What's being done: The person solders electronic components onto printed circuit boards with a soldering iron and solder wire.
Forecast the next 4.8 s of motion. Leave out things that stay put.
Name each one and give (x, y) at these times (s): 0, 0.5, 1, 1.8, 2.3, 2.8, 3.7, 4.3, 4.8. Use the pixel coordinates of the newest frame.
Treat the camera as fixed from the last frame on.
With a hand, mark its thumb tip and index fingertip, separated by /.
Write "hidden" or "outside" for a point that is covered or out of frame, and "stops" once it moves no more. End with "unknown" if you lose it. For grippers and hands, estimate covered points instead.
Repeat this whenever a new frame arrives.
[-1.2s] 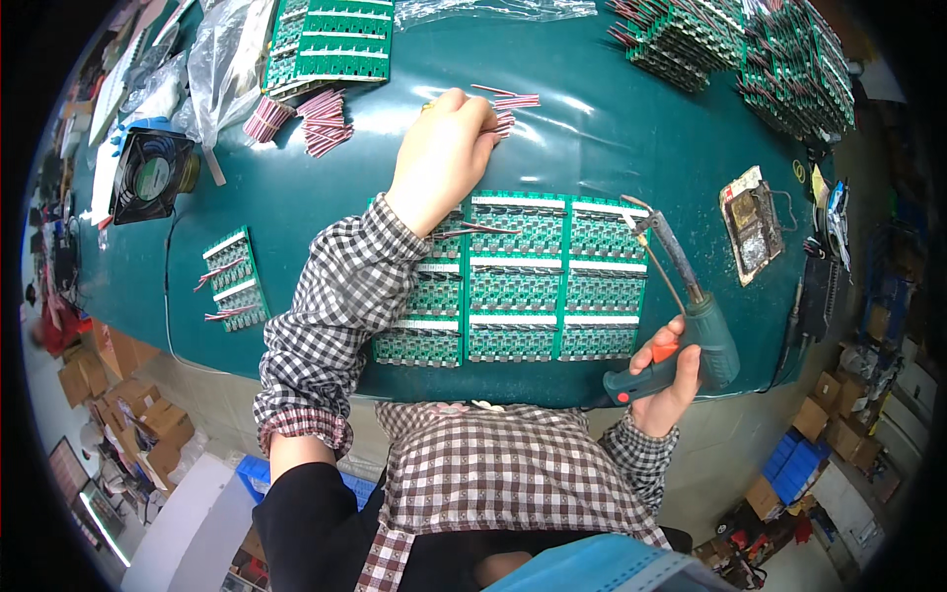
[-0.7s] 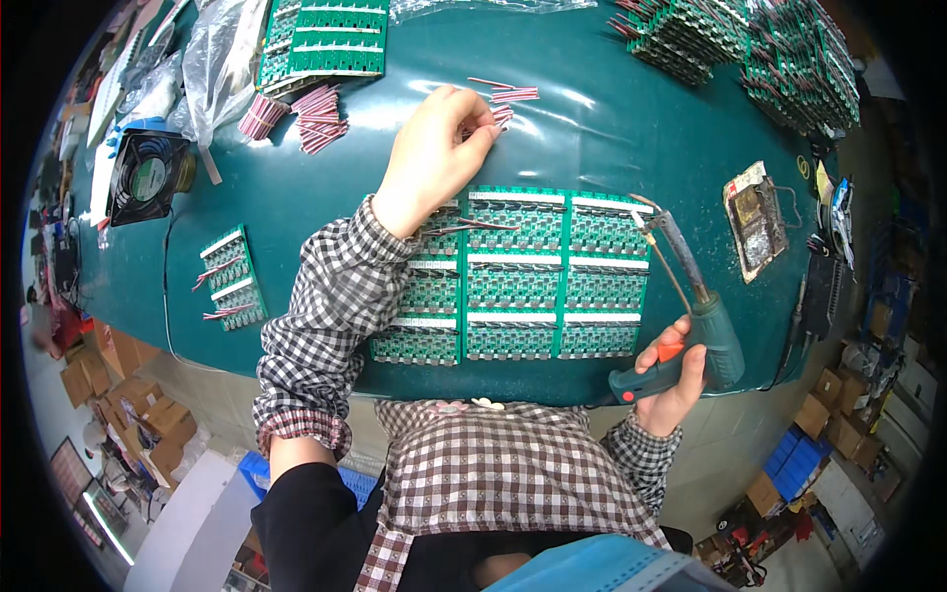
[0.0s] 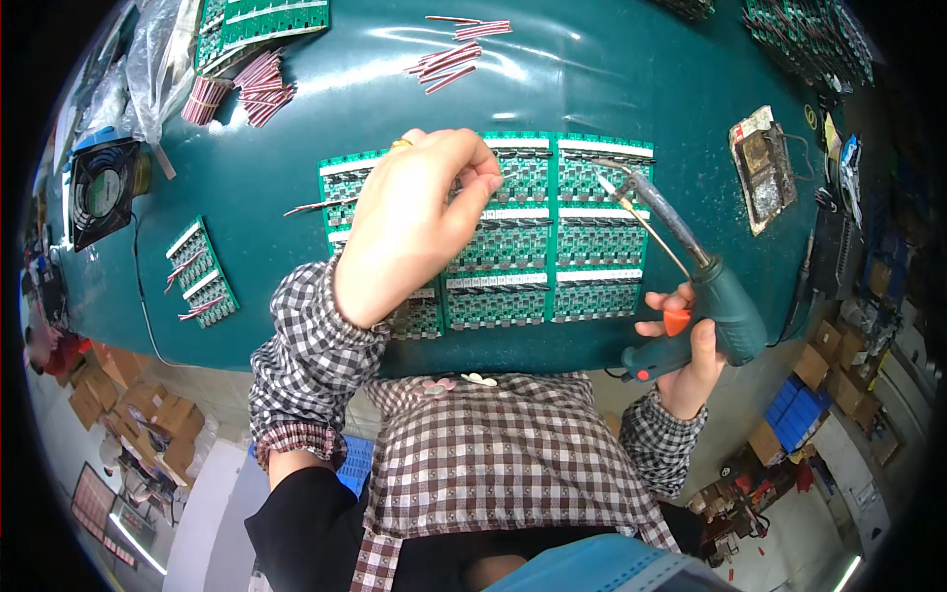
teal soldering gun with orange trigger: (719, 292) (708, 293) (701, 298) (679, 283) (674, 282) stops
short red, white and black wire: (459, 185) (485, 182) (508, 179) stops
left hand: (489, 182)/(483, 176) (501, 176)/(495, 172) (510, 183)/(501, 178) stops
right hand: (708, 321)/(690, 279) (695, 324)/(676, 287) (689, 325)/(674, 292) (660, 316)/(648, 293) (656, 314)/(645, 294) stops

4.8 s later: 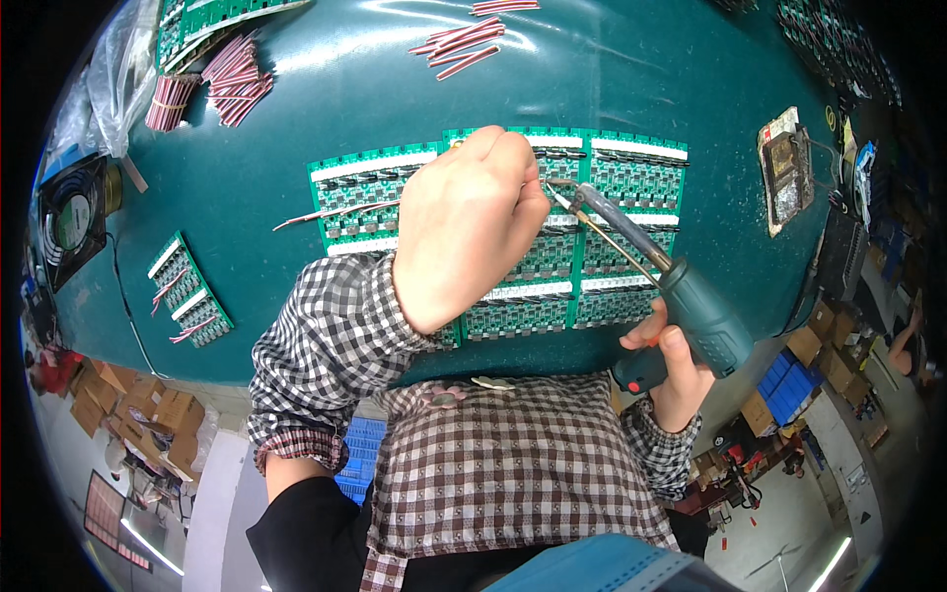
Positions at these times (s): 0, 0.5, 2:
teal soldering gun with orange trigger: (691, 293) (690, 293) (805, 317)

